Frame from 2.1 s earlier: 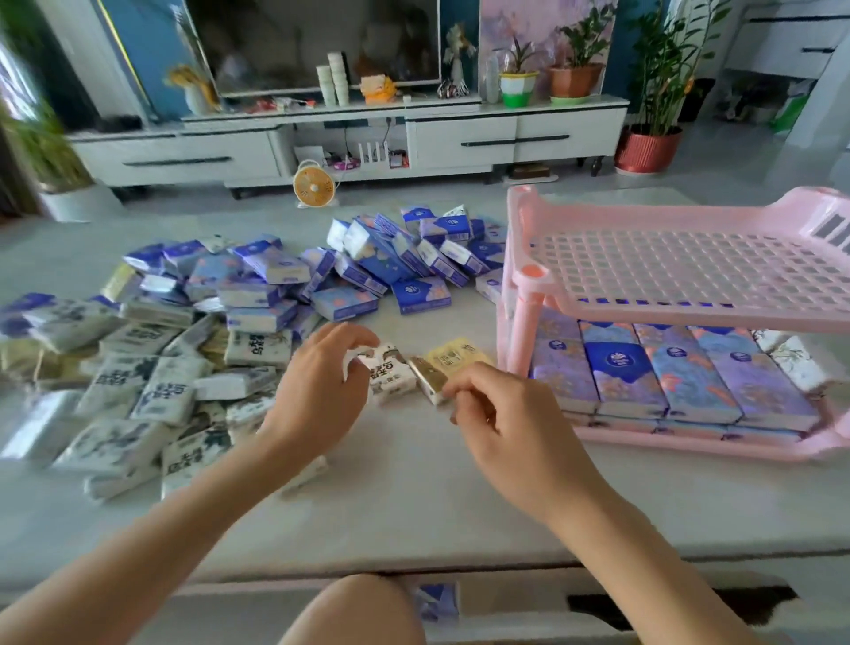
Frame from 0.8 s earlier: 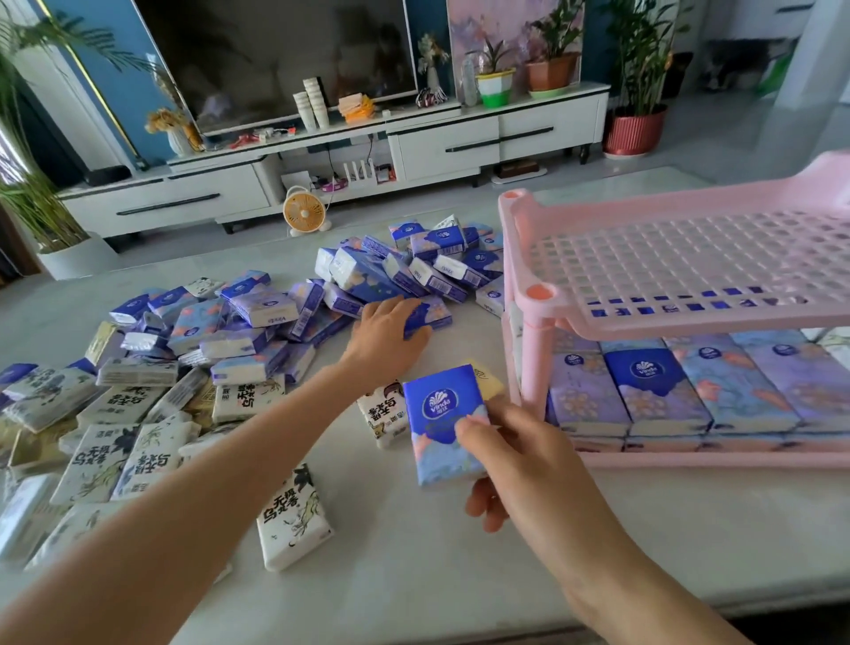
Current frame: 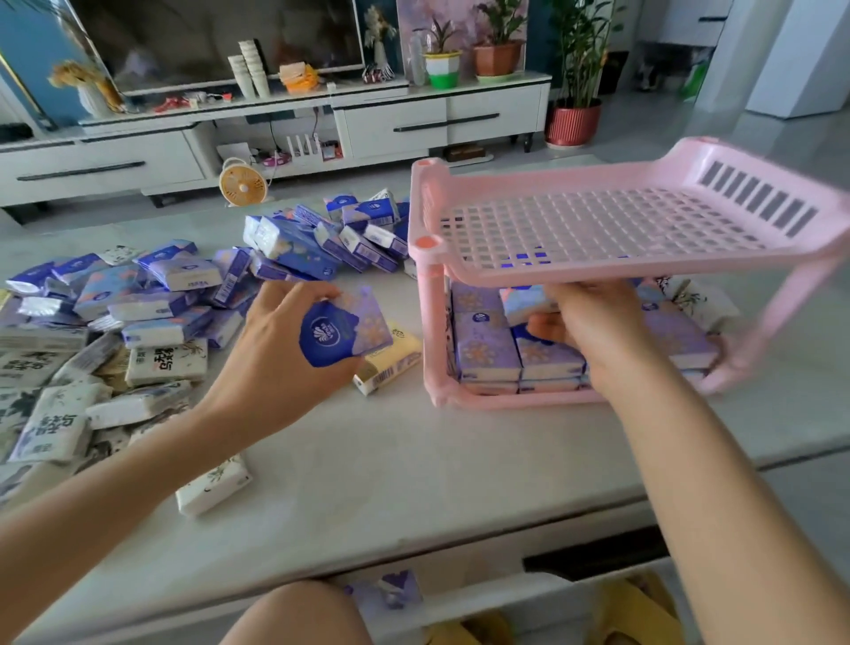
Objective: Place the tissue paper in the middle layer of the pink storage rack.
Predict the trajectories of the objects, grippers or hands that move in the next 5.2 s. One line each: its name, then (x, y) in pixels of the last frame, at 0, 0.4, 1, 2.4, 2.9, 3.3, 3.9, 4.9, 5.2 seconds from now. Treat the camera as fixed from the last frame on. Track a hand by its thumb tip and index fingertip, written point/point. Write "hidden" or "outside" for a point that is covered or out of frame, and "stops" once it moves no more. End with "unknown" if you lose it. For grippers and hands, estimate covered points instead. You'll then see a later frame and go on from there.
blue and coral floral tissue pack: (527, 303) (476, 297) stops
blue and purple floral tissue pack: (343, 327) (387, 394) (579, 379) (539, 294) stops
left hand: (364, 357)/(340, 284) (408, 446)/(418, 349) (568, 429)/(544, 333) (511, 332)/(502, 280) (503, 334)/(500, 292) (402, 401)/(437, 406) (281, 293)/(257, 193) (293, 317)/(250, 280) (290, 314)/(247, 280)
right hand: (549, 277)/(541, 276) (505, 269)/(512, 298) (588, 371)/(578, 360) (550, 284)/(557, 278) (551, 286)/(547, 280) (465, 391)/(457, 399) (332, 364)/(317, 377) (349, 385)/(324, 398) (366, 397)/(343, 412)

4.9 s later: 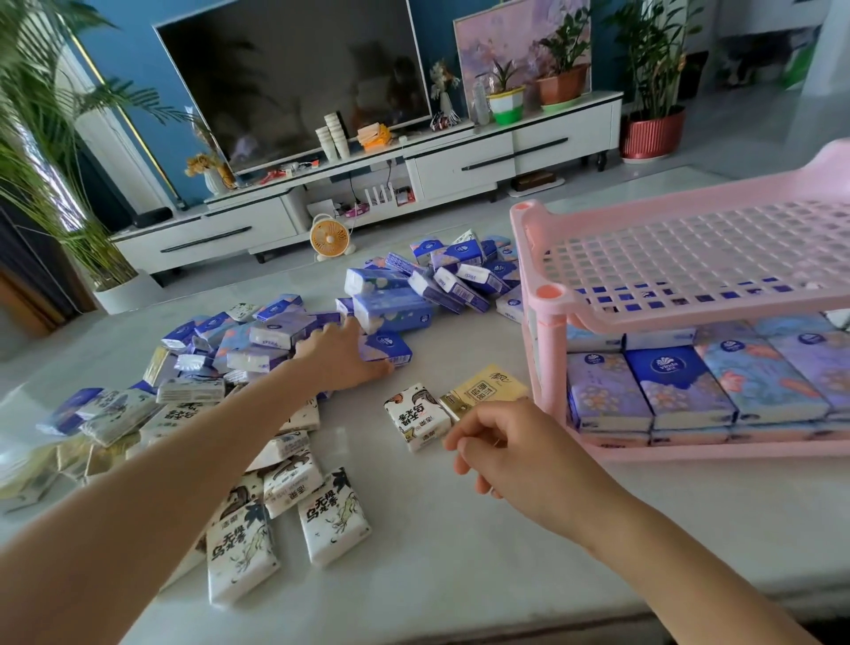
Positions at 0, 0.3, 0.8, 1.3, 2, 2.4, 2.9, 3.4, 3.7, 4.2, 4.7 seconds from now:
blue and purple floral tissue pack: hidden (324, 328) (505, 454) (767, 346) (714, 326) (727, 324) stops
lavender floral tissue pack: hidden (364, 355) (507, 626) (823, 593) (754, 504) (788, 419) (845, 340) (796, 326) (792, 323) (791, 322) hidden
left hand: (392, 363)/(351, 329) (391, 361)/(351, 331) (596, 543)/(497, 433) (769, 476)/outside (716, 477)/(733, 470) (751, 396)/(758, 411) (729, 368)/(709, 331) (749, 359)/(717, 296) (760, 357)/(726, 305) (758, 355)/(723, 296) (659, 346)/(644, 298)
right hand: (462, 437)/(441, 452) (480, 449)/(461, 467) (500, 463)/(488, 458) (797, 319)/(808, 336) (746, 290)/(745, 296) (770, 387)/(760, 423) (845, 310)/outside (848, 284)/(839, 291) (820, 319)/(787, 296) (829, 328)/(772, 307) (776, 354)/(709, 295)

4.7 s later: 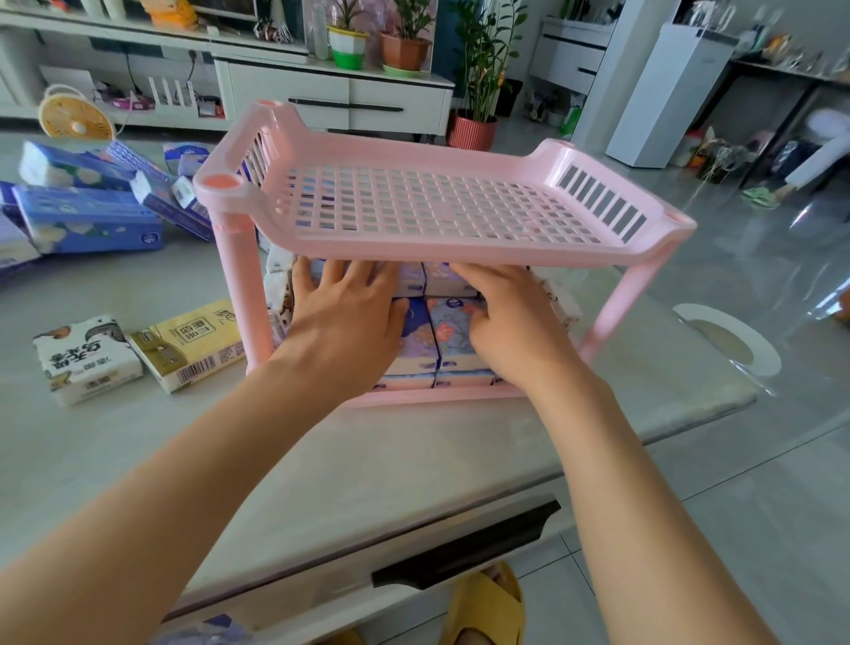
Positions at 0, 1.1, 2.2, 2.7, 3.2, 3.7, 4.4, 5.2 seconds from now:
lavender floral tissue pack: hidden hidden hidden hidden outside (414, 336) (307, 304) (322, 301)
blue and coral floral tissue pack: hidden hidden hidden hidden outside (155, 487) (284, 435) (414, 326)
left hand: (397, 294)/(396, 246) (393, 310)/(389, 288) outside outside outside (188, 410)/(216, 428) (257, 359)/(278, 365) (344, 411)/(341, 352)
right hand: (485, 312)/(449, 253) (527, 310)/(479, 250) (170, 409)/(103, 417) (162, 452)/(112, 448) outside (440, 343)/(444, 316) (388, 269)/(394, 317) (413, 327)/(448, 302)

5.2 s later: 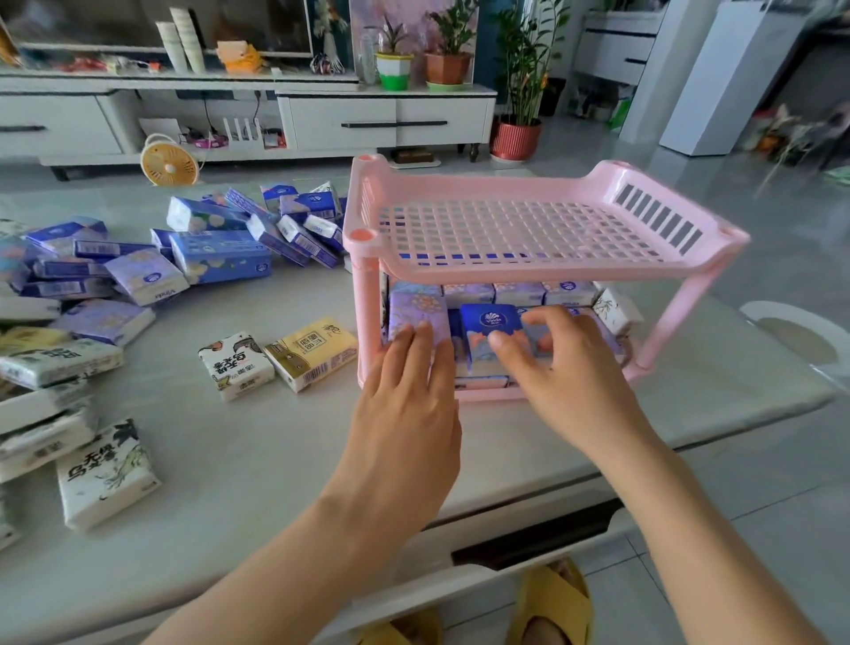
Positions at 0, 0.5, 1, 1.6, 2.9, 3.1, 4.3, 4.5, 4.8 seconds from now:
blue and coral floral tissue pack: (493, 335) (480, 322) (477, 324) (477, 316) stops
blue and purple floral tissue pack: hidden hidden hidden hidden (289, 224) (235, 254) (538, 322) stops
blue and coral floral tissue pack: hidden hidden hidden hidden (282, 243) (201, 306) (505, 411) (518, 413) (536, 376)
left hand: (442, 405)/(431, 357) (441, 401)/(433, 351) (435, 393)/(432, 344) (371, 377)/(403, 369) (281, 239)/(273, 205) (221, 296)/(207, 277) (498, 401)/(507, 398) (531, 407)/(520, 396) (534, 368)/(523, 364)
right hand: (492, 335)/(518, 313) (470, 341)/(482, 308) (481, 333)/(488, 302) (417, 361)/(411, 371) (273, 357)/(254, 362) (268, 355)/(270, 342) (559, 313)/(571, 330) (553, 314)/(562, 324) (574, 346)/(552, 366)

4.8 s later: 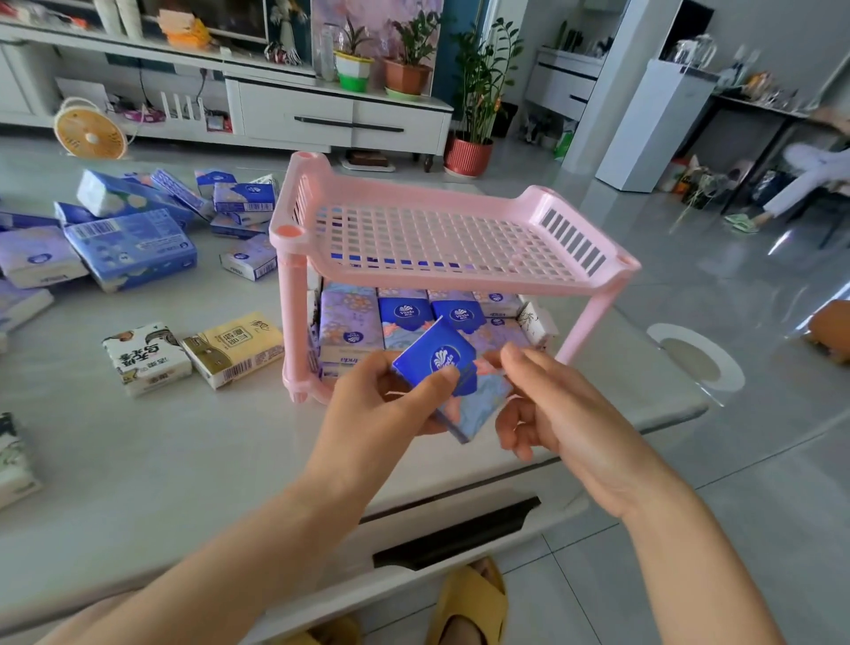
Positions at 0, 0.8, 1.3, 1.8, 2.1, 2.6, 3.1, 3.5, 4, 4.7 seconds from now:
blue and coral floral tissue pack: (454, 378) (524, 343) (511, 327) (512, 331) (509, 329) stops
left hand: (453, 371)/(445, 366) (470, 395)/(456, 350) (464, 395)/(456, 350) (442, 368)/(440, 335) (431, 379)/(442, 342) (406, 317)/(405, 288) (420, 304)/(414, 287) (421, 309)/(412, 280) (331, 363)/(382, 345) outside
right hand: (487, 351)/(470, 369) (544, 361)/(557, 347) (514, 357)/(506, 329) (548, 366)/(524, 326) (517, 373)/(517, 325) (498, 313)/(492, 291) (447, 293)/(440, 275) (446, 296)/(445, 270) (387, 347)/(374, 346) (101, 372)/(90, 377)

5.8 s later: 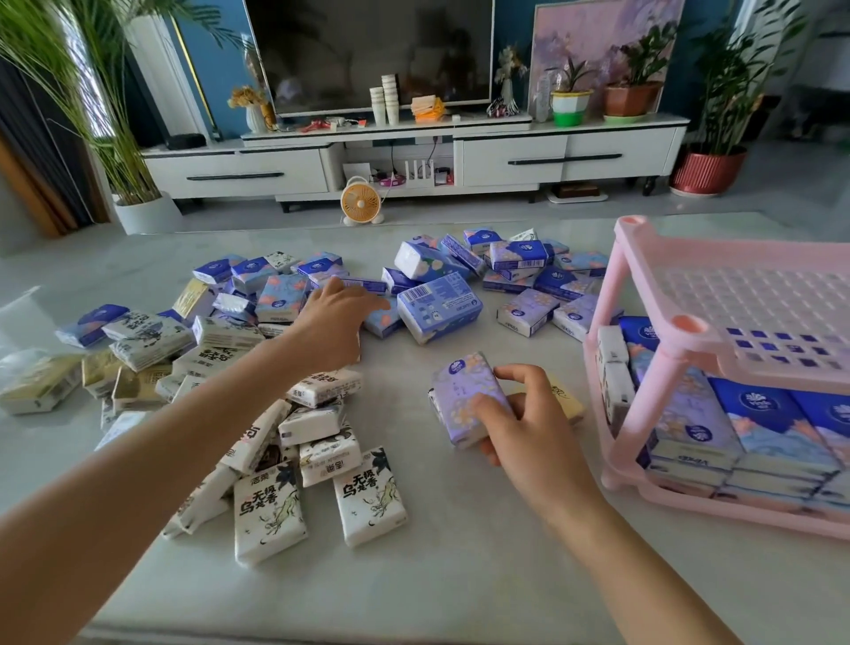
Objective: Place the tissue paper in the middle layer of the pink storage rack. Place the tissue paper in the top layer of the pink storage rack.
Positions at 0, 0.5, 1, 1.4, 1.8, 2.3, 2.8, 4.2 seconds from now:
lavender floral tissue pack: (467, 396) (478, 427) outside (775, 291) (756, 276) (790, 268) (794, 276) (794, 276)
lavender floral tissue pack: hidden (365, 319) (766, 238) (706, 276) (704, 274) (709, 279) stops
lavender floral tissue pack: (527, 311) (527, 311) (527, 311) (527, 311) (527, 311) (527, 311) (527, 311) (491, 353)
lavender floral tissue pack: (578, 317) (578, 317) (578, 317) (578, 317) (578, 317) (578, 317) (578, 317) (499, 321)
left hand: (347, 327)/(388, 290) (367, 328)/(355, 313) (782, 175)/(770, 179) (731, 326)/(695, 215) (728, 326)/(693, 252) (739, 220)/(676, 167) (397, 295)/(409, 271) (478, 335)/(502, 308)
right hand: (473, 391)/(483, 372) (502, 434)/(492, 409) outside (794, 312)/(794, 253) (779, 299)/(764, 241) (789, 263)/(777, 195) (467, 333)/(474, 287) (490, 372)/(504, 332)

